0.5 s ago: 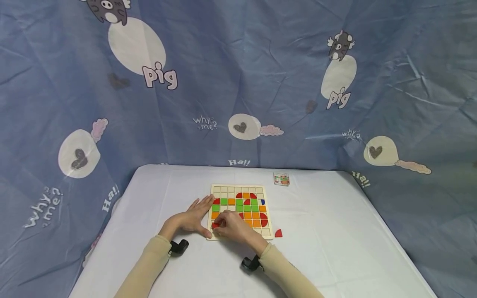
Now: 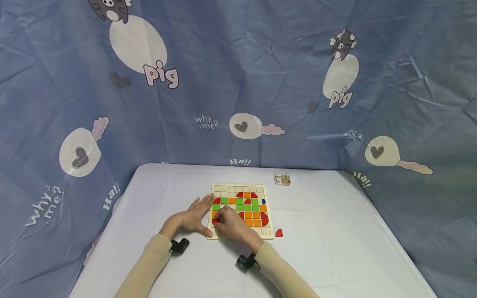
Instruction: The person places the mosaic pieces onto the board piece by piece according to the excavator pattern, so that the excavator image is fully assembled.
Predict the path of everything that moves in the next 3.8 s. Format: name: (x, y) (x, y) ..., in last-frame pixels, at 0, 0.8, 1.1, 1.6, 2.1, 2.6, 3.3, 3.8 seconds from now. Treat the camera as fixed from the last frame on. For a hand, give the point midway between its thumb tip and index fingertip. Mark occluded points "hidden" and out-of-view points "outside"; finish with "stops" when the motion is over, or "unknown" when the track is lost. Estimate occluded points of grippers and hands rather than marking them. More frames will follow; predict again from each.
red quarter-circle mosaic piece: (279, 233) (279, 233) (280, 232) (281, 230) (284, 230) (283, 228) (239, 224) (224, 223)
right hand: (210, 222) (222, 223) (257, 230) (276, 232) (278, 226) (277, 230) (233, 226) (217, 224)

